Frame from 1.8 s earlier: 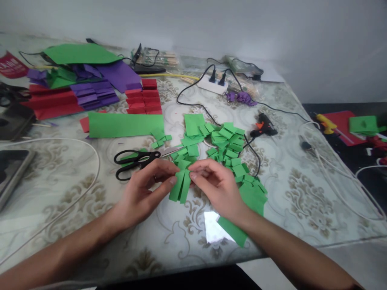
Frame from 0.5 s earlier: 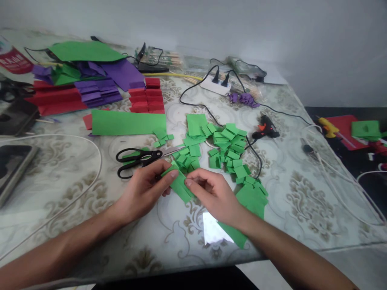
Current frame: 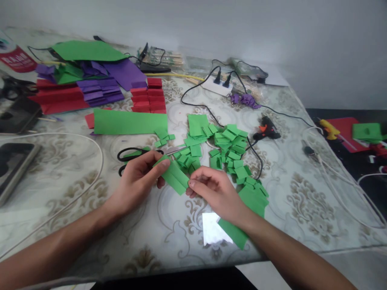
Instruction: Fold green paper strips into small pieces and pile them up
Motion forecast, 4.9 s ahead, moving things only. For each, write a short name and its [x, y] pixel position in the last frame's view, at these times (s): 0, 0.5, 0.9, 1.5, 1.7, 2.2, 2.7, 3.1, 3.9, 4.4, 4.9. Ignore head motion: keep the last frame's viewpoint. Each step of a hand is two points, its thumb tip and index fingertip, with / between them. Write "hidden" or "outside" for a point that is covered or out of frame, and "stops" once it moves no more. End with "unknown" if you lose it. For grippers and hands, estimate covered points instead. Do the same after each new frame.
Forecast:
green paper strip: [175, 176] [178, 178] [179, 179] [181, 185] [176, 176] [176, 177] [173, 180] [174, 184] [173, 183] [183, 199] [191, 191]
left hand: [170, 160]/[164, 174] [177, 164]/[171, 176] [179, 167]/[174, 177] [181, 175]/[175, 185] [176, 168]/[171, 177] [179, 169]/[174, 175] [178, 171]/[173, 177] [178, 174]/[174, 180] [180, 169]/[169, 183] [180, 174]/[172, 197] [179, 188]/[180, 177]
right hand: [186, 182]/[190, 186] [184, 181]/[186, 182] [183, 180]/[182, 186] [184, 183]/[184, 188] [183, 182]/[184, 184] [182, 184]/[185, 185] [181, 188]/[181, 191] [183, 189]/[183, 196] [185, 190]/[182, 179] [188, 191]/[178, 181] [188, 180]/[188, 177]

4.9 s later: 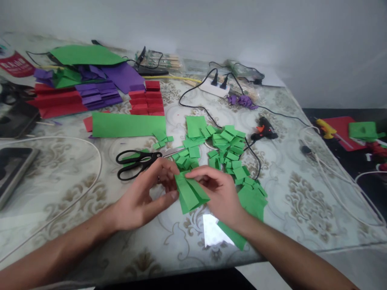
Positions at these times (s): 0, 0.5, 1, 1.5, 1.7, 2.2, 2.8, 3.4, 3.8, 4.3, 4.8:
green paper strip: [189, 193] [187, 192] [183, 188] [183, 185] [184, 186] [187, 193] [184, 189] [184, 187] [184, 181] stops
left hand: [178, 190]/[179, 178] [175, 184]/[178, 183] [176, 184]/[174, 185] [175, 179]/[174, 181] [174, 178]/[174, 182] [172, 183]/[174, 178] [174, 180]/[177, 183] [180, 181]/[175, 182] [179, 181]/[177, 176] stops
right hand: [186, 182]/[186, 179] [191, 184]/[184, 182] [189, 183]/[186, 183] [190, 181]/[192, 180] [188, 182]/[190, 181] [192, 183]/[189, 180] [191, 183]/[187, 182] [186, 182]/[192, 184] [187, 181]/[190, 178] stops

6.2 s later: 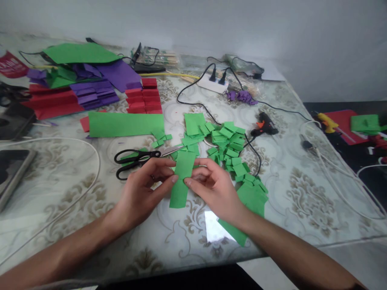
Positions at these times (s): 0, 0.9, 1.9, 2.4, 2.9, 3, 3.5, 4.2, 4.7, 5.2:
green paper strip: [182, 179] [181, 182] [182, 179] [181, 177] [181, 179] [181, 180] [179, 182] [179, 191] stops
left hand: [176, 177]/[174, 166] [177, 180]/[175, 166] [176, 177]/[173, 165] [175, 175]/[167, 170] [180, 180]/[180, 171] [179, 180]/[180, 171] [179, 179]/[179, 174] [179, 180]/[179, 174] [179, 179]/[178, 176] [178, 179]/[176, 180]
right hand: [185, 180]/[191, 166] [182, 185]/[187, 169] [183, 181]/[189, 169] [189, 176]/[194, 169] [183, 181]/[183, 169] [183, 180]/[183, 170] [184, 180]/[184, 175] [191, 180]/[184, 177] stops

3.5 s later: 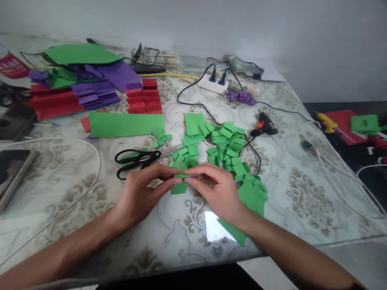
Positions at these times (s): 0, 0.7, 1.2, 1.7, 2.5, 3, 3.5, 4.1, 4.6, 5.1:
green paper strip: [180, 181] [179, 190] [180, 189] [180, 188] [182, 186] [186, 187] [186, 188] [186, 190] [184, 184] [180, 186]
left hand: [179, 179]/[179, 174] [179, 180]/[180, 173] [179, 179]/[178, 176] [178, 179]/[176, 179] [183, 185]/[173, 197] [182, 188]/[174, 196] [183, 189]/[177, 197] [184, 191]/[178, 199] [181, 185]/[172, 195] [178, 179]/[178, 180]

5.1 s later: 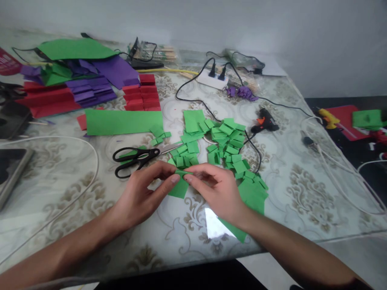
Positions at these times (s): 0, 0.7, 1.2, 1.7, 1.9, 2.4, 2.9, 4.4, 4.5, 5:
green paper strip: [179, 184] [178, 185] [182, 188] [181, 189] [181, 188] [180, 187] [188, 176] [191, 178] [191, 179] [190, 182]
left hand: [177, 177]/[178, 178] [175, 175]/[177, 176] [177, 178]/[178, 177] [178, 179]/[180, 179] [177, 179]/[178, 179] [175, 178]/[177, 179] [175, 175]/[175, 178] [181, 188]/[181, 163] [183, 192]/[184, 166] [185, 193]/[184, 173]

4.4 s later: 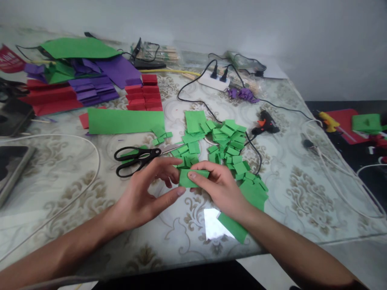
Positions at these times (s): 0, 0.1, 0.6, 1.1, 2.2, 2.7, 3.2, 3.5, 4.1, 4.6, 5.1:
green paper strip: [192, 178] [192, 179] [191, 182] [190, 180] [188, 185] [190, 185] [188, 185] [189, 185] [183, 180] [182, 186] [182, 188]
left hand: [182, 188]/[182, 164] [184, 192]/[186, 166] [186, 193]/[185, 173] [184, 193]/[185, 170] [178, 182]/[174, 190] [185, 202]/[185, 175] [185, 199]/[183, 177] [185, 199]/[182, 177] [173, 178]/[175, 170] [177, 181]/[180, 179] [180, 179]/[180, 180]
right hand: [184, 176]/[188, 173] [185, 175]/[188, 173] [186, 176]/[186, 176] [182, 178]/[185, 176] [183, 180]/[182, 182] [184, 179]/[182, 180] [185, 178]/[184, 179] [184, 178]/[184, 180] [178, 188]/[190, 180] [185, 177]/[183, 179] [183, 178]/[184, 177]

